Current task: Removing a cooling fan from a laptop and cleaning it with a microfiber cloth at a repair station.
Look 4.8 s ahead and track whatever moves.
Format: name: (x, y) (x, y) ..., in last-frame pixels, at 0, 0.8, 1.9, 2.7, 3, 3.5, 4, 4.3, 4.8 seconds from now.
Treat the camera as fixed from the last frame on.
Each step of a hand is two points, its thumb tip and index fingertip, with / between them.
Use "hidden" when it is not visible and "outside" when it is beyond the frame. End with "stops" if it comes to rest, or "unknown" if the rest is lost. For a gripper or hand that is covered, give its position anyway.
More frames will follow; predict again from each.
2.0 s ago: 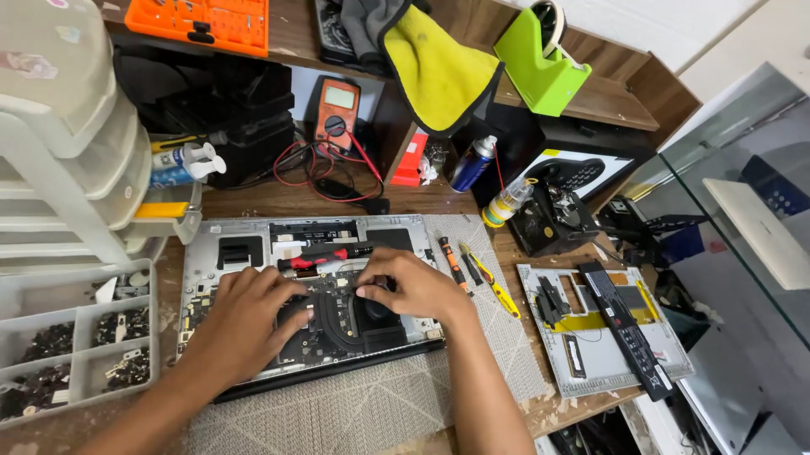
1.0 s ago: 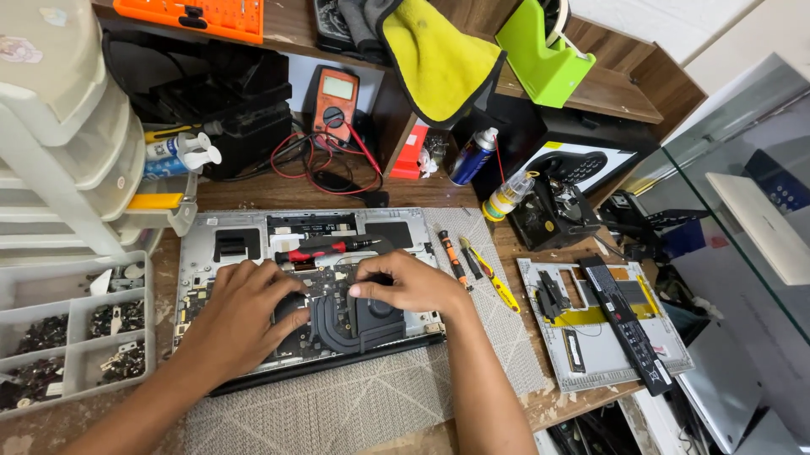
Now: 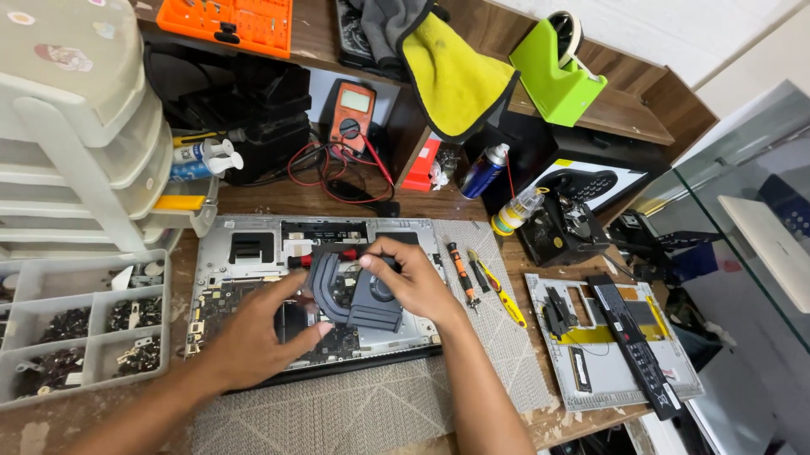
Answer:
black laptop cooling fan with heat pipes: (359, 292) (335, 284) (325, 294) stops
left hand: (328, 330)/(330, 287) (310, 296)/(316, 260) (327, 318)/(319, 263) (303, 294)/(315, 263) (312, 297)/(323, 266) (318, 312)/(316, 267) (320, 306)/(321, 267) (310, 295)/(322, 265) (314, 297)/(322, 263)
right hand: (362, 259)/(363, 270) (350, 253)/(350, 266) (311, 291)/(331, 268) (334, 267)/(333, 268) stops

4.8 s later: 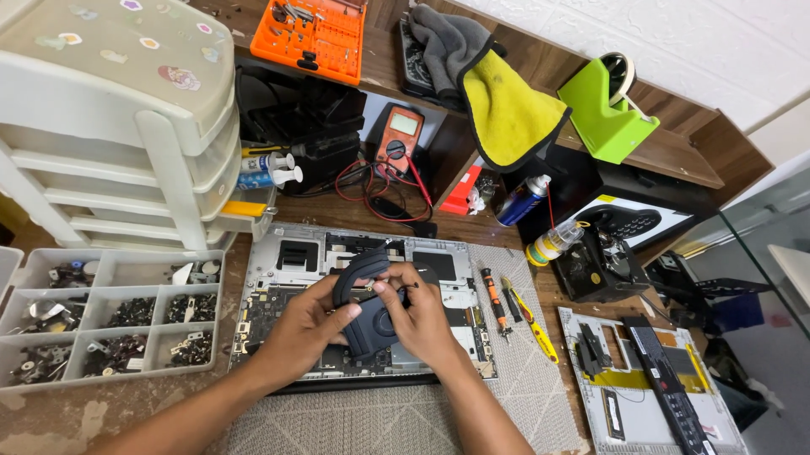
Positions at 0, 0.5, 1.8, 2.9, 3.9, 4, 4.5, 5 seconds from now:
black laptop cooling fan with heat pipes: (366, 311) (364, 312) (354, 305) (333, 306) (328, 302) (332, 304) (329, 303) (341, 305)
yellow and gray microfiber cloth: (494, 94) (494, 94) (532, 109) (413, 386) (396, 387) (394, 387) (397, 391) (406, 395)
left hand: (358, 310)/(366, 277) (363, 322)/(368, 290) (355, 310)/(354, 294) (339, 298)/(337, 265) (326, 280)/(353, 273) stops
right hand: (378, 286)/(378, 280) (375, 286)/(379, 277) (451, 52)/(441, 21) (369, 315)/(376, 302) (336, 323)/(334, 306) (350, 300)/(349, 286) (339, 327)/(333, 312) (366, 319)/(360, 308)

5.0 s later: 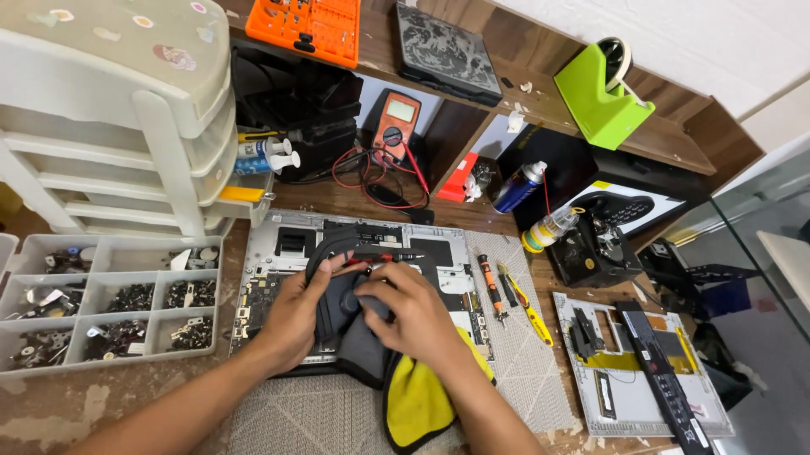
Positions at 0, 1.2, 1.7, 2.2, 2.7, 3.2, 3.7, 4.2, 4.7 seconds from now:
yellow and gray microfiber cloth: (405, 377) (406, 390) (410, 384) (406, 381) (402, 384) (399, 394) (393, 394) (400, 380) (402, 380)
left hand: (327, 263)/(353, 254) (313, 256)/(338, 248) (313, 258)/(338, 248) (321, 261)/(349, 250) (330, 267)/(359, 258) (320, 261)/(348, 250) (317, 260)/(351, 255) stops
right hand: (365, 304)/(358, 293) (368, 348)/(355, 338) (369, 308)/(364, 297) (381, 292)/(378, 280) (373, 294)/(371, 280) (345, 335)/(333, 321) (348, 340)/(342, 331) (382, 292)/(380, 279) (375, 304)/(375, 276)

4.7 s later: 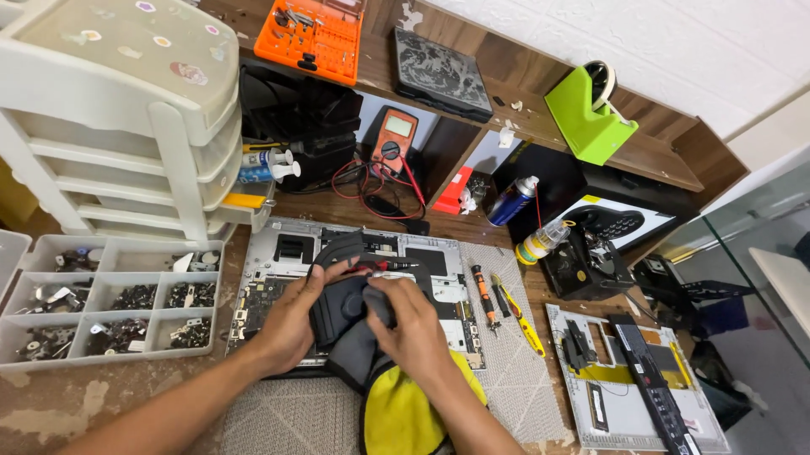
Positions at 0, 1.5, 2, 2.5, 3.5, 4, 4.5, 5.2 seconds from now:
black laptop cooling fan with heat pipes: (340, 298) (336, 287) (330, 292) (339, 300) (343, 295) (349, 293) (352, 294) (355, 285)
yellow and gray microfiber cloth: (394, 384) (382, 396) (386, 397) (401, 372) (377, 380) (374, 375) (372, 377) (377, 364)
left hand: (321, 269)/(354, 262) (319, 269)/(352, 263) (306, 259)/(337, 254) (314, 260)/(349, 256) (331, 284)/(364, 272) (342, 289)/(374, 271) (338, 288)/(370, 273) (344, 286)/(372, 265)
right hand: (370, 309)/(370, 281) (338, 322)/(335, 306) (352, 333)/(343, 320) (402, 284)/(408, 281) (351, 294)/(359, 290) (360, 283)/(371, 279) (369, 279)/(381, 274) (380, 267)/(391, 262)

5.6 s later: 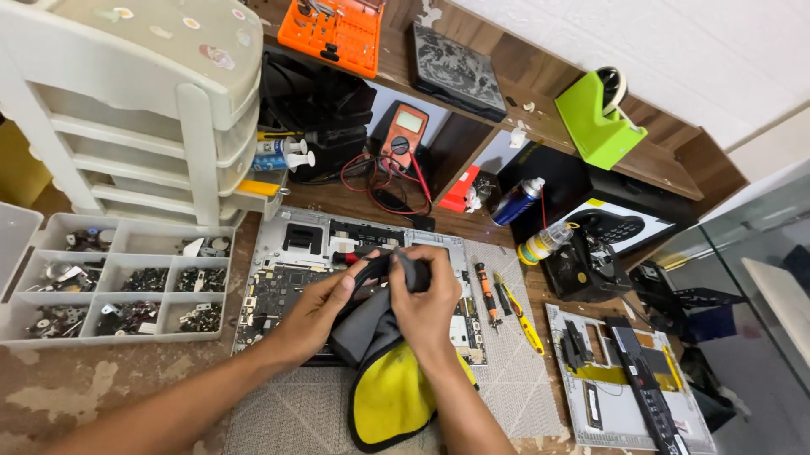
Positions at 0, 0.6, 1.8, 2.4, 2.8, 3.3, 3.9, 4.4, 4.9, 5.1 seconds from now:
black laptop cooling fan with heat pipes: (370, 278) (359, 278) (354, 275) (366, 280) (358, 281) (358, 280) (353, 288) stops
yellow and gray microfiber cloth: (389, 358) (379, 369) (377, 379) (382, 367) stops
left hand: (360, 284)/(388, 262) (345, 273)/(370, 253) (327, 264)/(372, 250) (359, 290)/(385, 264) (347, 282)/(374, 257) (347, 282)/(374, 259) (339, 271)/(366, 254) (340, 272)/(367, 256) (345, 277)/(372, 261) (353, 286)/(381, 270)
right hand: (398, 259)/(409, 258) (366, 285)/(371, 281) (339, 310)/(338, 305) (389, 268)/(396, 262) (395, 270)/(398, 262) (397, 261)/(406, 265) (385, 275)/(388, 269) (391, 281)/(396, 278) (404, 272)/(410, 276) (398, 266)/(406, 280)

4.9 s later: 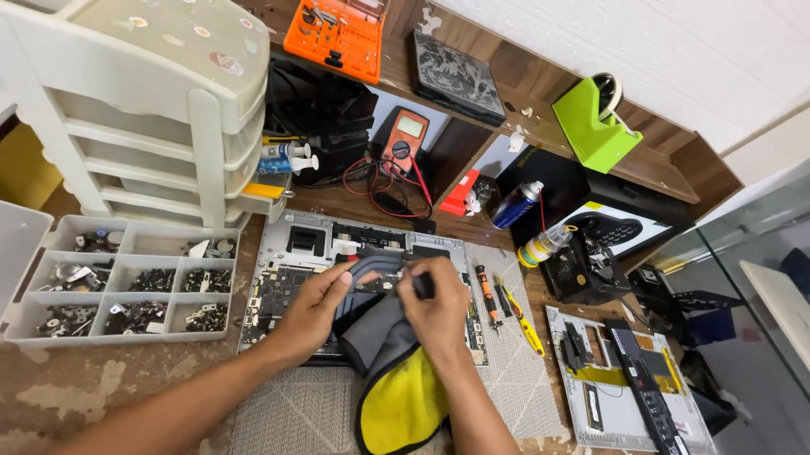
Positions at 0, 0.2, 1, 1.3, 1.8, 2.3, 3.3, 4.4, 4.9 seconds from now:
right hand: (407, 271)/(413, 275) (402, 265)/(410, 278) (405, 263)/(408, 275) (413, 255)/(417, 269) (375, 280)/(383, 292) (394, 287)/(400, 268) (393, 272)/(392, 258) (363, 309)/(361, 299) (385, 275)/(396, 265)

